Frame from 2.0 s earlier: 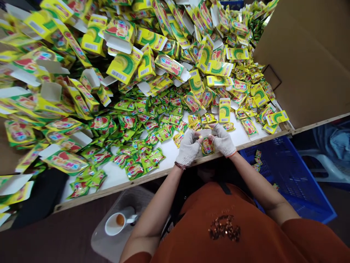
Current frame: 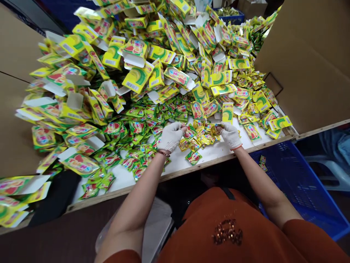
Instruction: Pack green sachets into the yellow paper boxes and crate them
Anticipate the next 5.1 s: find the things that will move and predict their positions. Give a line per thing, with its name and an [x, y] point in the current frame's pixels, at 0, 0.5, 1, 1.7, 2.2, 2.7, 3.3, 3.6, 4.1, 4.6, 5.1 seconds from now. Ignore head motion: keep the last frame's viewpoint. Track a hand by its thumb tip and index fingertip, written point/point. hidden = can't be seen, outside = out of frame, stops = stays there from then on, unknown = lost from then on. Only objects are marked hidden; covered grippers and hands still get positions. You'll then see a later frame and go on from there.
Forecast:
yellow paper box: [198, 127] [198, 127] [199, 131] [199, 135] [202, 141] [207, 142] [209, 148] [209, 150] [209, 151] [211, 151] [252, 157]
yellow paper box: [198, 112] [198, 112] [195, 104] [189, 126] stops
bunch of green and yellow sachets: [218, 129] [204, 139] [220, 132] [215, 130] [212, 135] [212, 137] hidden hidden hidden hidden hidden
left hand: [185, 128]/[186, 131] [204, 141]/[200, 140] [200, 118]/[207, 111] [200, 139]/[197, 130] [203, 145]/[202, 134] [204, 146]/[203, 135] [208, 143]/[206, 137] [208, 146]/[204, 141] [204, 143]/[203, 143] [205, 147]/[206, 147] [181, 142]/[182, 137]
right hand: [217, 128]/[214, 126] [204, 140]/[209, 143] [213, 132]/[213, 128] [212, 127]/[212, 123] [210, 137]/[209, 138] [214, 139]/[216, 142] [212, 141]/[210, 142] [212, 143]/[211, 143] [209, 139]/[209, 142] [212, 145]/[209, 145] [234, 129]/[223, 134]

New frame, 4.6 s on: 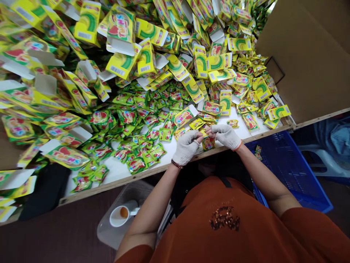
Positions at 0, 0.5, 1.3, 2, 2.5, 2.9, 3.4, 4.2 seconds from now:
yellow paper box: [208, 142] [250, 147] hidden hidden hidden hidden hidden hidden
yellow paper box: [185, 116] [185, 116] [185, 116] [185, 116] [185, 116] [185, 116] [186, 115] [195, 133]
bunch of green and yellow sachets: hidden hidden [182, 132] [201, 129] [203, 131] [204, 131] [211, 124] hidden
left hand: [202, 137]/[203, 137] [177, 132]/[178, 127] [180, 132]/[178, 128] [197, 130]/[195, 126] [195, 131]/[194, 130] [204, 133]/[202, 130] [186, 123]/[181, 111] [192, 139]/[194, 129]
right hand: [209, 135]/[206, 136] [232, 119]/[221, 124] [203, 128]/[202, 125] [209, 124]/[208, 125] [212, 128]/[206, 125] [207, 129]/[204, 125] [210, 121]/[209, 115] unknown

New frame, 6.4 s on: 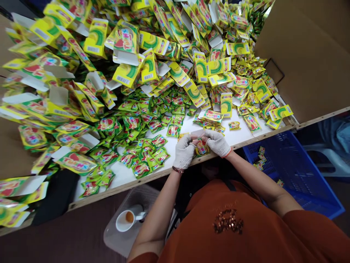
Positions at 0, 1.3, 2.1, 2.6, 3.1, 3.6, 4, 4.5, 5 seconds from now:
yellow paper box: [201, 146] [252, 145] hidden hidden hidden hidden hidden hidden hidden
yellow paper box: [221, 79] [221, 79] [221, 79] [221, 79] [221, 79] [221, 79] [221, 79] [225, 90] [227, 98]
bunch of green and yellow sachets: hidden hidden [176, 131] [176, 128] [199, 132] [222, 128] [232, 127] [227, 127] [226, 127]
left hand: [197, 140]/[195, 137] [183, 136]/[183, 132] [177, 134]/[177, 131] [175, 127]/[173, 129] [201, 136]/[199, 137] [209, 120]/[210, 119] [207, 119]/[209, 117] [211, 111]/[198, 109] [212, 117]/[201, 112]
right hand: [201, 138]/[200, 138] [226, 123]/[218, 128] [205, 133]/[206, 128] [209, 131]/[207, 130] [206, 133]/[207, 134] [218, 129]/[219, 126] [232, 124]/[233, 124] [225, 125]/[225, 123] [225, 126]/[224, 124]

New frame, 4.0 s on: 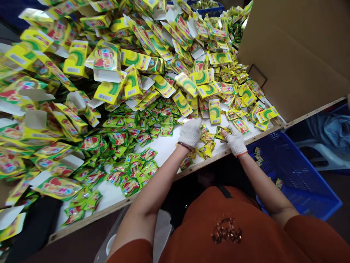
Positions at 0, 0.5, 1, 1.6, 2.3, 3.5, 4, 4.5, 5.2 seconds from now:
yellow paper box: hidden hidden hidden [191, 149] [196, 150] [189, 158] [189, 160] [188, 160] [297, 179]
yellow paper box: [182, 104] [185, 101] [184, 107] [185, 124] stops
yellow paper box: [209, 90] [211, 98] [214, 106] stops
bunch of green and yellow sachets: [221, 133] [217, 134] [216, 134] [205, 138] [200, 141] hidden hidden hidden hidden
left hand: [197, 127]/[199, 125] [200, 119]/[187, 118] [202, 125]/[191, 121] [192, 153]/[190, 136] [197, 154]/[196, 139] [189, 149]/[185, 142] [189, 151]/[190, 148] [189, 157]/[191, 154] [181, 144]/[182, 143]
right hand: [220, 130]/[222, 130] [215, 132]/[215, 130] [214, 133]/[214, 131] [204, 137]/[205, 135] [205, 146]/[199, 146] [194, 146]/[192, 142] [194, 148]/[194, 148] [196, 152]/[193, 153] [222, 129]/[218, 137]

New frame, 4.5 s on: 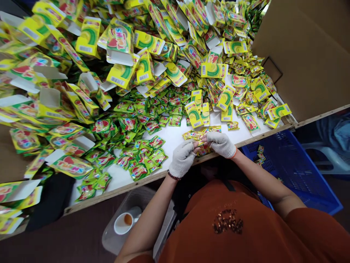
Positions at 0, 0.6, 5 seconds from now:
yellow paper box: [202, 148] [320, 175] hidden
left hand: [197, 148]/[199, 144] [189, 135]/[190, 134] [190, 130]/[191, 131]
right hand: [205, 143]/[201, 144] [234, 122]/[228, 130] [193, 130]/[195, 129]

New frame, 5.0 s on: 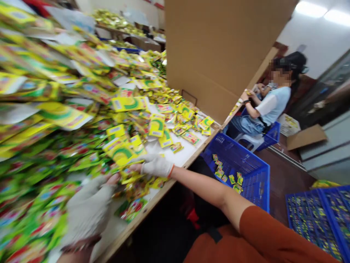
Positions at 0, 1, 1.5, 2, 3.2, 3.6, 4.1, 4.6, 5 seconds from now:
yellow paper box: [121, 152] [121, 152] [118, 150] [120, 185] [135, 192] [138, 197] [122, 216] hidden hidden
bunch of green and yellow sachets: [129, 175] [129, 171] [156, 156] [155, 157] [143, 176] hidden hidden hidden hidden
left hand: [116, 177]/[121, 178] [127, 172]/[124, 174] [126, 150]/[114, 152] [113, 183]/[107, 186] [135, 201]/[128, 182] [133, 211]/[128, 188] [121, 226]/[117, 202] [84, 208]/[90, 200] [75, 203]/[77, 205]
right hand: [121, 175]/[127, 172] [124, 174]/[127, 167] [149, 157]/[157, 153] [149, 155]/[155, 155] [145, 176]/[154, 175] [146, 184]/[149, 186] [117, 223]/[124, 223] [136, 178]/[134, 170] [140, 174]/[140, 169]

